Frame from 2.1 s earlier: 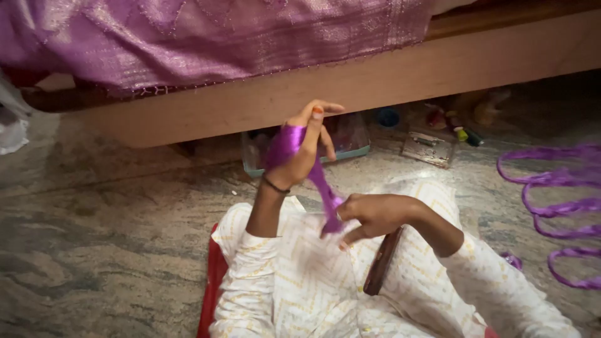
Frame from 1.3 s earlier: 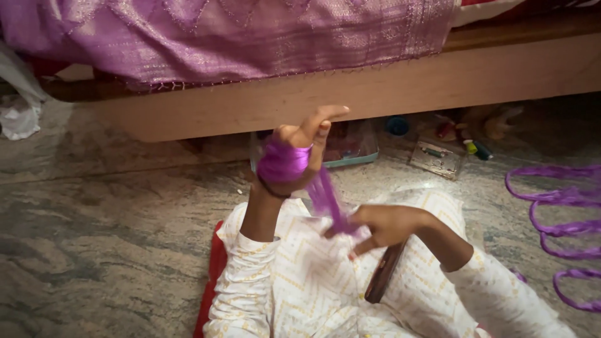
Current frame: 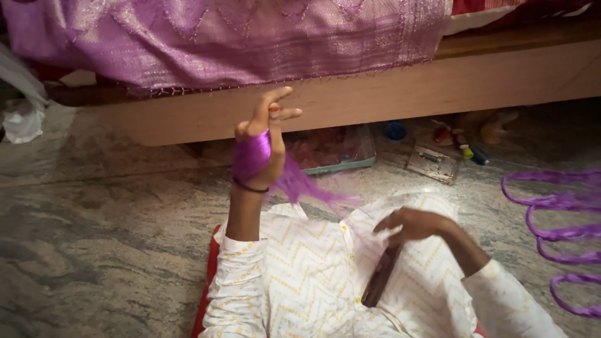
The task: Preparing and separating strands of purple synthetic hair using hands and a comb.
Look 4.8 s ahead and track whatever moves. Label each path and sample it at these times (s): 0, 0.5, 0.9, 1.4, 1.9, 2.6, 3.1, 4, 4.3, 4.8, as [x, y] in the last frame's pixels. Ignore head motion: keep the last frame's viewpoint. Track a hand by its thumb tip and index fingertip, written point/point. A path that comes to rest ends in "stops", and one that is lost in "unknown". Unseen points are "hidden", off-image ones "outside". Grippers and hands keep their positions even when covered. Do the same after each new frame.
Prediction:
large purple synthetic hair bundle: [254, 157] [306, 164] [305, 160] [295, 145] [290, 145] [288, 147] [285, 148] [271, 149] [258, 162] [246, 170]
left hand: [268, 118]/[289, 90] [347, 131]/[357, 115] [344, 125]/[355, 117] [323, 104]/[348, 107] [318, 107]/[340, 107] [315, 107]/[338, 110] [305, 111]/[326, 116] [298, 113]/[323, 122] [289, 120]/[311, 126] [269, 123]/[284, 123]
right hand: [387, 245]/[375, 231] [376, 164]/[375, 147] [340, 160]/[337, 155] [339, 155]/[334, 149] [340, 152]/[334, 143] [336, 158]/[331, 158] [334, 157]/[331, 159] [342, 216]/[327, 208] [345, 266]/[328, 251] [397, 258]/[395, 258]

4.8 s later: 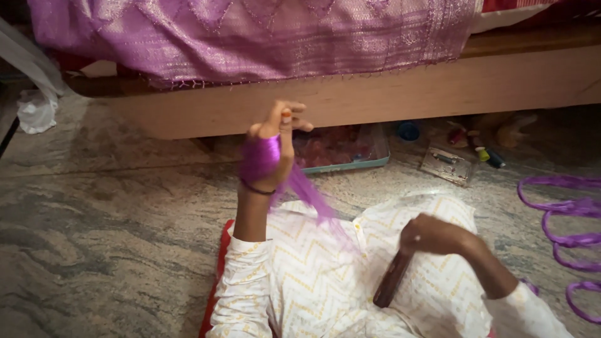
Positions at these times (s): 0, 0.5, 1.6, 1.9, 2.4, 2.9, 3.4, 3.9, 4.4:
large purple synthetic hair bundle: [262, 158] [318, 163] [300, 166] [320, 175] [311, 170] [312, 176] [322, 212] hidden hidden
thin purple hair strand: hidden hidden hidden hidden hidden hidden [556, 187] outside [592, 263]
left hand: [287, 111]/[300, 112] [356, 128]/[360, 128] [312, 125]/[320, 123] [340, 135]/[346, 133] [324, 136]/[335, 141] [338, 154]/[352, 159] [289, 187]/[332, 204] unknown
right hand: [406, 251]/[404, 252] [347, 166]/[337, 164] [441, 197]/[439, 189] [350, 180]/[340, 173] [355, 186]/[344, 198] [358, 191]/[353, 197] [571, 193]/[570, 193] outside [531, 274]/[541, 274]

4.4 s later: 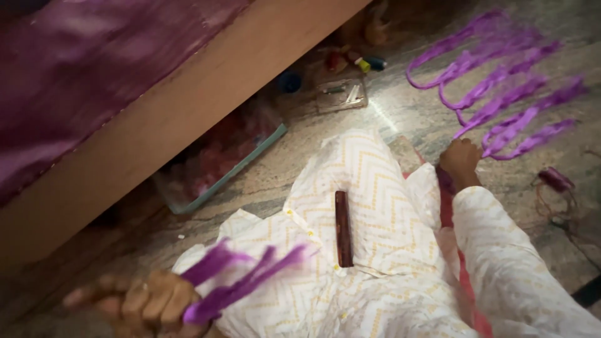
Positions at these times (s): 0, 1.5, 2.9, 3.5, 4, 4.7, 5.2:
large purple synthetic hair bundle: hidden [169, 234] [159, 211] [157, 216] [152, 219] [161, 214] [163, 212]
thin purple hair strand: [484, 115] [401, 196] stops
right hand: [448, 155]/[454, 150] [212, 210]/[211, 206] [206, 188]/[201, 180] [207, 203]/[205, 203] [201, 197]/[197, 200] [205, 208]/[197, 203] [202, 201]/[196, 199]

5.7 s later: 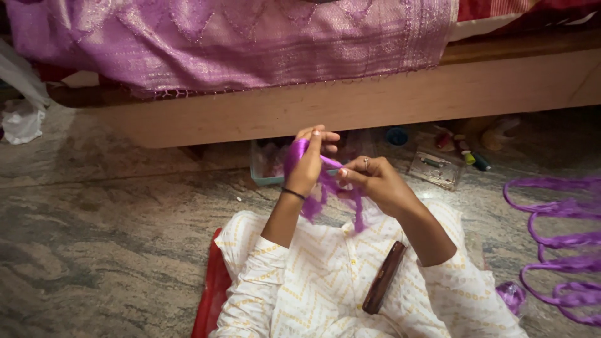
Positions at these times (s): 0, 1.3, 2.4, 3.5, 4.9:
large purple synthetic hair bundle: [298, 157] [308, 192] [284, 189] [304, 194] [258, 187]
left hand: [314, 129]/[327, 128] [357, 170]/[363, 172] [320, 153]/[328, 159] [336, 164]/[338, 156] [251, 143]/[264, 143]
right hand: [344, 173]/[340, 176] [351, 283]/[324, 259] [359, 295]/[329, 278] [369, 170]/[363, 155] [355, 207]/[350, 211]

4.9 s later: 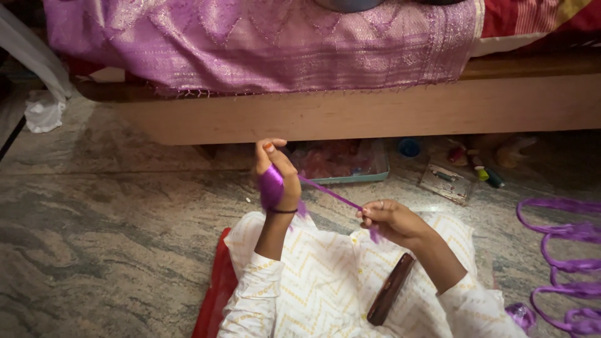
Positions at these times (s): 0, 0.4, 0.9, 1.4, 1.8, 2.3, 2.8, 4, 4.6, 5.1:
large purple synthetic hair bundle: [271, 186] [262, 186] [279, 201] [289, 201] [293, 204] [369, 239] [369, 247] hidden hidden [309, 195]
thin purple hair strand: [333, 194] [343, 194] [357, 216] [323, 199] [327, 210] [414, 187] [442, 184] hidden [594, 298] [558, 285]
left hand: [268, 142]/[281, 143] [257, 143]/[270, 145] [283, 160]/[290, 158] [297, 160]/[309, 165] [298, 167]/[313, 171] [352, 227]/[384, 243] [349, 232]/[364, 241] unknown
right hand: [367, 212]/[361, 216] [405, 214]/[399, 215] [409, 224]/[407, 219] [331, 205]/[323, 207] [335, 213]/[330, 221] [424, 177]/[427, 172] [466, 173]/[464, 172] unknown

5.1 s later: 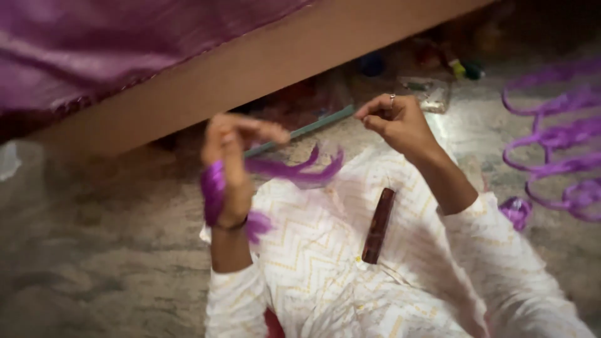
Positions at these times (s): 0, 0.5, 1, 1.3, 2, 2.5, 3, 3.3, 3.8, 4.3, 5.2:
large purple synthetic hair bundle: [215, 191] [219, 173] [211, 166] [207, 167] [201, 168] [203, 170] [209, 167] [220, 170] [213, 174] [212, 176] [222, 192]
left hand: [224, 130]/[253, 127] [238, 120]/[263, 113] [227, 118]/[252, 118] [219, 119]/[246, 118] [212, 120]/[238, 118] [210, 121]/[235, 118] [216, 123]/[238, 125] [222, 124]/[238, 128] [226, 129]/[245, 132] [226, 132]/[252, 134] [223, 146]/[241, 142]
right hand: [367, 119]/[363, 115] [256, 164]/[252, 151] [258, 153]/[254, 146] [258, 157]/[260, 153] [258, 156]/[253, 149] [263, 162]/[262, 162] [269, 162]/[267, 159] [275, 160]/[272, 158] [267, 161]/[258, 150] [291, 221]/[288, 223] [338, 265]/[316, 256]

